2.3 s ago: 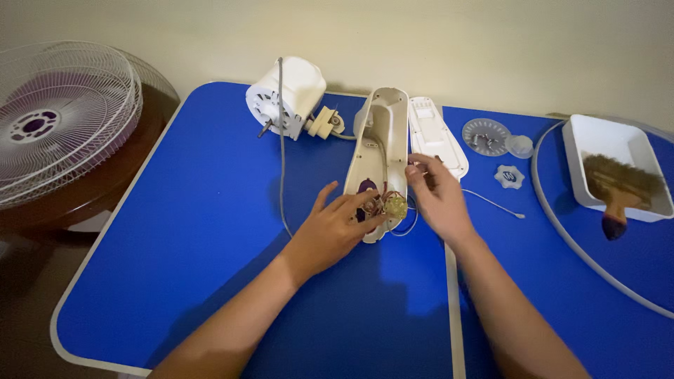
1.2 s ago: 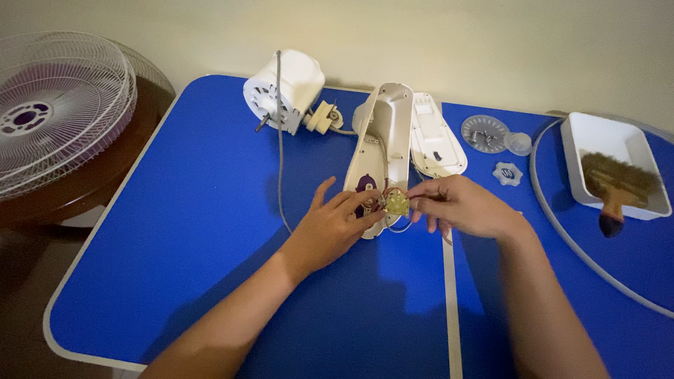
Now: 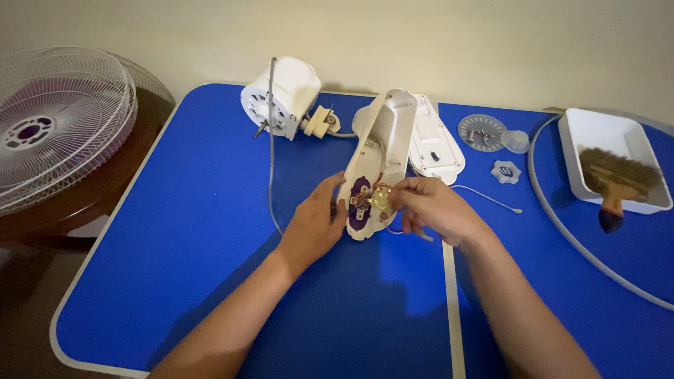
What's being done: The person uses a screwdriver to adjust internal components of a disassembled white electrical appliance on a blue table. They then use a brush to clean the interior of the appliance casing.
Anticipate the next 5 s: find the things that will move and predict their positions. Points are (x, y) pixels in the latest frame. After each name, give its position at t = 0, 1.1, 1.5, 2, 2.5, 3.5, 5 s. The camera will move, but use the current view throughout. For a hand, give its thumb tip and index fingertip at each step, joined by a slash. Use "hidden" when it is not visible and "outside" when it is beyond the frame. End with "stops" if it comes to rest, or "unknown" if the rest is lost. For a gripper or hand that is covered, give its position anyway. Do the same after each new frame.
round brass switch with wires: (382, 199) (371, 207) (378, 196) (379, 190) (375, 197) (365, 199) (364, 201)
left hand: (342, 204)/(342, 176) (341, 205)/(353, 177) (338, 202)/(354, 178) (338, 204)/(354, 177) (340, 204)/(353, 173) (339, 206)/(349, 175) (365, 221)/(348, 181)
right hand: (393, 196)/(388, 201) (378, 204)/(369, 194) (385, 192)/(376, 176) (386, 183)/(383, 172) (379, 190)/(372, 183) (372, 205)/(365, 186) (371, 206)/(364, 183)

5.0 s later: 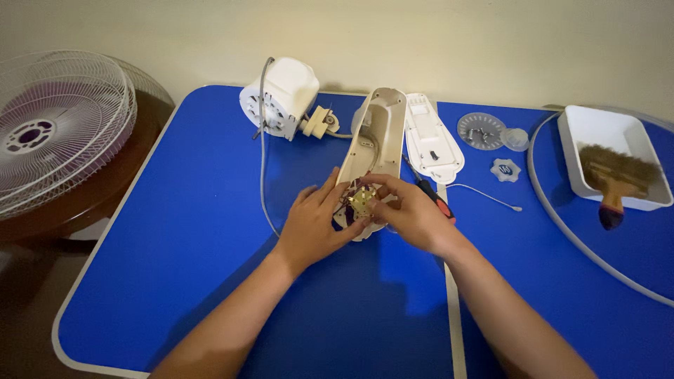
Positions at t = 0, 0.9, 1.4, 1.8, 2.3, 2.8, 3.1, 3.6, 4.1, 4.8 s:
left hand: (365, 221)/(348, 181) (365, 221)/(346, 180) (364, 224)/(346, 181) (363, 223)/(346, 183) (363, 223)/(349, 184) (351, 207)/(352, 180) (334, 197)/(339, 168) (339, 200)/(338, 160) (340, 212)/(358, 184) (354, 214)/(364, 179)
right hand: (371, 206)/(363, 183) (377, 206)/(372, 183) (373, 225)/(368, 187) (371, 222)/(367, 188) (372, 225)/(368, 192) (365, 223)/(368, 189) (363, 220)/(369, 188) (369, 221)/(374, 188) (369, 222)/(373, 191) (367, 216)/(373, 191)

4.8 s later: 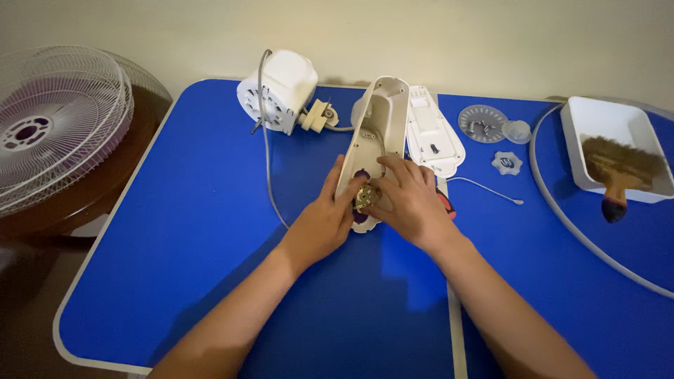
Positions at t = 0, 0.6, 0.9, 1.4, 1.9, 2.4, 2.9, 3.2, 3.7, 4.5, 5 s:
long white plastic fan casing: (374, 146) (368, 146) (357, 147) (361, 145) stops
left hand: (352, 209)/(363, 173) (340, 178)/(341, 147) (331, 185)/(333, 153) (347, 205)/(348, 167) (354, 218)/(356, 179) (357, 216)/(359, 180) (357, 213)/(361, 183) (359, 214)/(360, 182) (355, 210)/(360, 181) stops
right hand: (366, 212)/(372, 185) (363, 212)/(364, 182) (362, 213)/(360, 186) (364, 211)/(362, 185) (367, 213)/(365, 185) (365, 211)/(365, 178) (365, 209)/(363, 177) (365, 209)/(363, 176) (377, 186)/(372, 164) (379, 180)/(367, 161) (375, 186)/(365, 158)

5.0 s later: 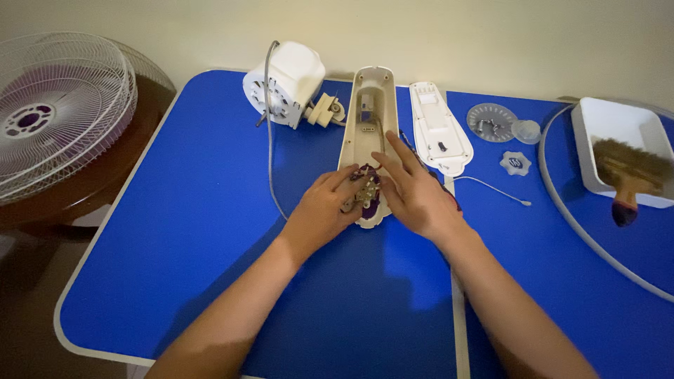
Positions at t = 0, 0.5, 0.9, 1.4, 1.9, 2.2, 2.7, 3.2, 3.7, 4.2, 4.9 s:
long white plastic fan casing: (370, 139) (370, 139) (371, 139) (386, 137) stops
round brass switch with wires: (368, 192) (370, 191) (369, 191) (376, 190) (381, 189) stops
left hand: (360, 208)/(368, 175) (362, 209)/(368, 178) (364, 208)/(367, 179) (370, 207)/(375, 180) (374, 205)/(379, 176) stops
right hand: (383, 183)/(374, 154) (375, 206)/(370, 171) (375, 208)/(370, 170) (469, 149)/(472, 144) (448, 170)/(451, 165) (451, 164)/(453, 162) (466, 144)/(467, 148) (451, 169)/(446, 167) (399, 208)/(388, 192) (393, 211)/(385, 195) (393, 204)/(392, 192)

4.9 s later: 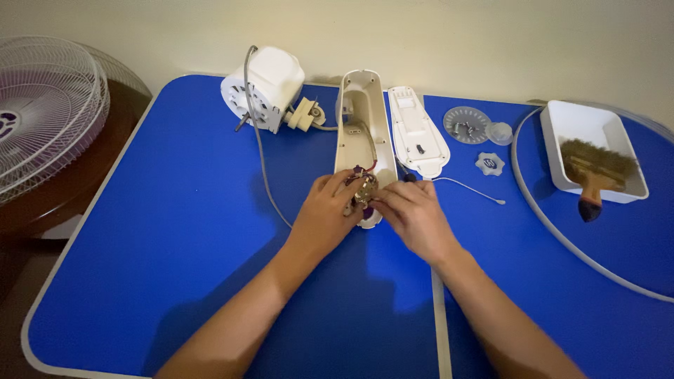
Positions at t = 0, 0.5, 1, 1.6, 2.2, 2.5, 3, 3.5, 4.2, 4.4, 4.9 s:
round brass switch with wires: (365, 188) (365, 189) (365, 191) (366, 190) (367, 188) (367, 188) (367, 188) (367, 186) (372, 175) stops
black and red screwdriver: (410, 180) (415, 186) (465, 158) (443, 212) (441, 212) (437, 211) (433, 212) (423, 210) (423, 191) (430, 193) (433, 197)
left hand: (361, 210)/(365, 178) (361, 208)/(366, 179) (361, 207)/(365, 179) (362, 208)/(364, 179) (362, 204)/(365, 177) (363, 206)/(364, 178) (362, 204)/(365, 177) (362, 203)/(365, 176) (366, 192)/(374, 166) stops
right hand: (376, 207)/(373, 194) (413, 213)/(430, 199) (489, 155)/(488, 162) (462, 206)/(471, 201) (458, 207)/(469, 200) (455, 206)/(465, 200) (446, 212)/(457, 203) (443, 217)/(448, 191) (434, 193)/(458, 192) (459, 184)/(484, 194) (467, 194)/(483, 195)

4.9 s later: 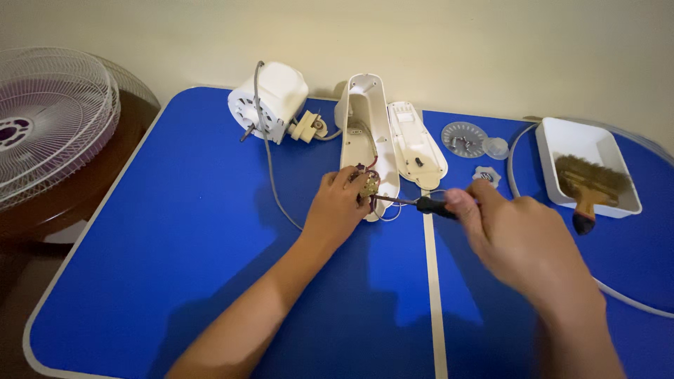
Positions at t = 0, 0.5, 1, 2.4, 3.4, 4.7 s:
black and red screwdriver: (430, 205) (417, 207) (415, 207) (428, 191) (423, 199) (430, 206)
right hand: (463, 203)/(479, 205) (438, 216)/(469, 218) (435, 217)/(465, 222) (447, 198)/(458, 190) (427, 225)/(419, 179) (459, 201)/(478, 228)

